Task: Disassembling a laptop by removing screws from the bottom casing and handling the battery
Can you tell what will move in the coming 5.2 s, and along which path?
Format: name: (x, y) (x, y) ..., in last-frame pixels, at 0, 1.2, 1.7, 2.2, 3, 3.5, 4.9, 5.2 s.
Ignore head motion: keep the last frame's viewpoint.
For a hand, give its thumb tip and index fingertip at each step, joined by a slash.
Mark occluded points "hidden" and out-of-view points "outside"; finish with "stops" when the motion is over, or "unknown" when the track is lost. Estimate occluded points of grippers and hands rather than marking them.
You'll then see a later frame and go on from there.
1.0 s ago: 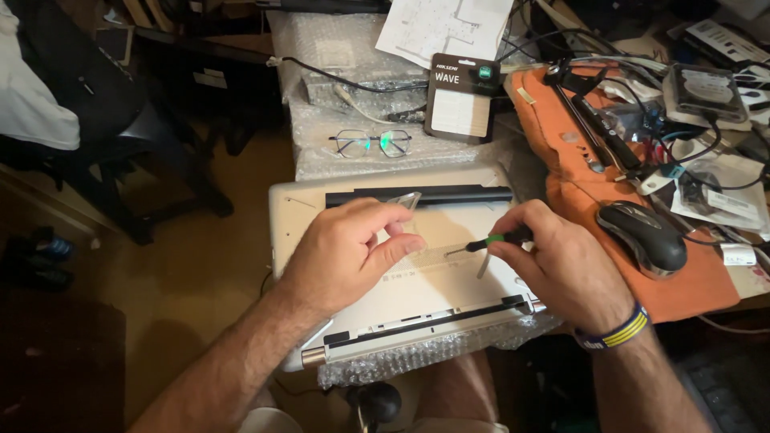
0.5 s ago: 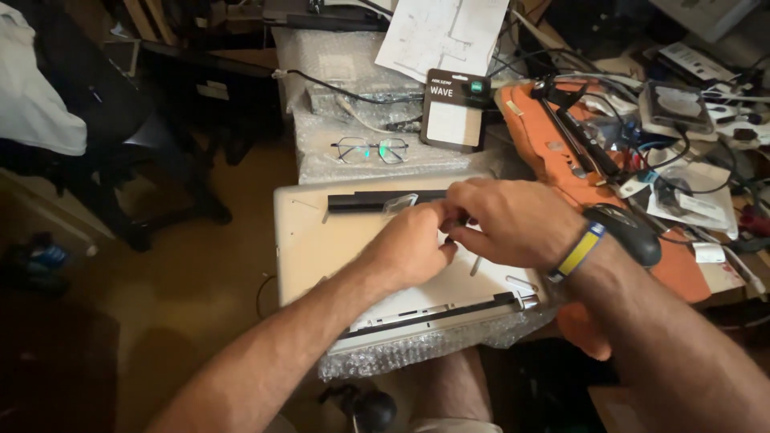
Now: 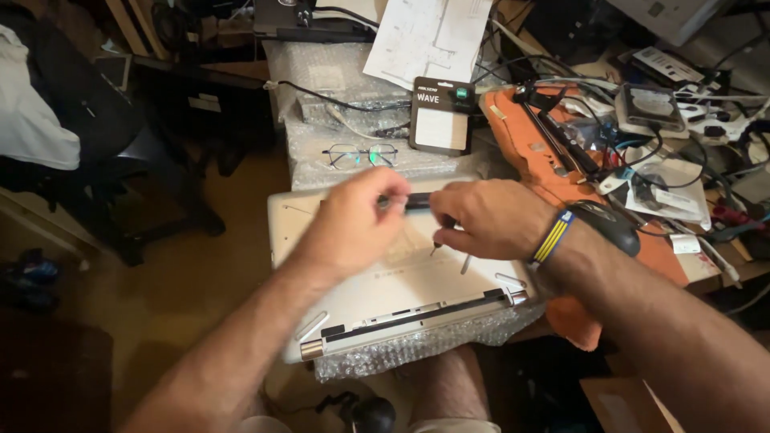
green and black screwdriver: (444, 229) (442, 239) (451, 226) (453, 231) (451, 227) (465, 228) (589, 278) (585, 276)
left hand: (400, 219)/(411, 198) (369, 223)/(371, 217) (372, 238)/(371, 236) (371, 243)/(369, 242) (351, 258)/(353, 253) (410, 248)/(405, 239) (477, 311)/(467, 252) (468, 307)/(456, 251)
right hand: (434, 238)/(451, 213) (433, 235)/(460, 223) (438, 244)/(451, 223) (443, 239)/(466, 222) (449, 239)/(454, 219) (462, 242)/(476, 228) (587, 285)/(596, 275) (582, 282)/(590, 273)

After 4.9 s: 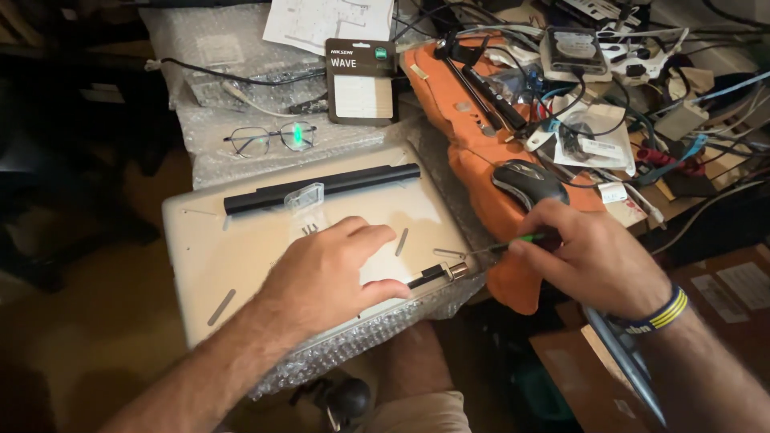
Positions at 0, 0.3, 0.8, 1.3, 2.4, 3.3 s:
green and black screwdriver: (520, 242) (516, 241) (509, 239) (490, 230) (500, 232) (497, 232)
left hand: (407, 297)/(392, 234) (398, 294)/(381, 235) (395, 291)/(378, 235) (384, 284)/(372, 247) (322, 327)/(309, 339) (201, 300)/(207, 282)
right hand: (518, 251)/(527, 237) (513, 248)/(521, 237) (505, 247)/(511, 236) (482, 232)/(507, 219) (495, 241)/(515, 228) (495, 240)/(509, 223)

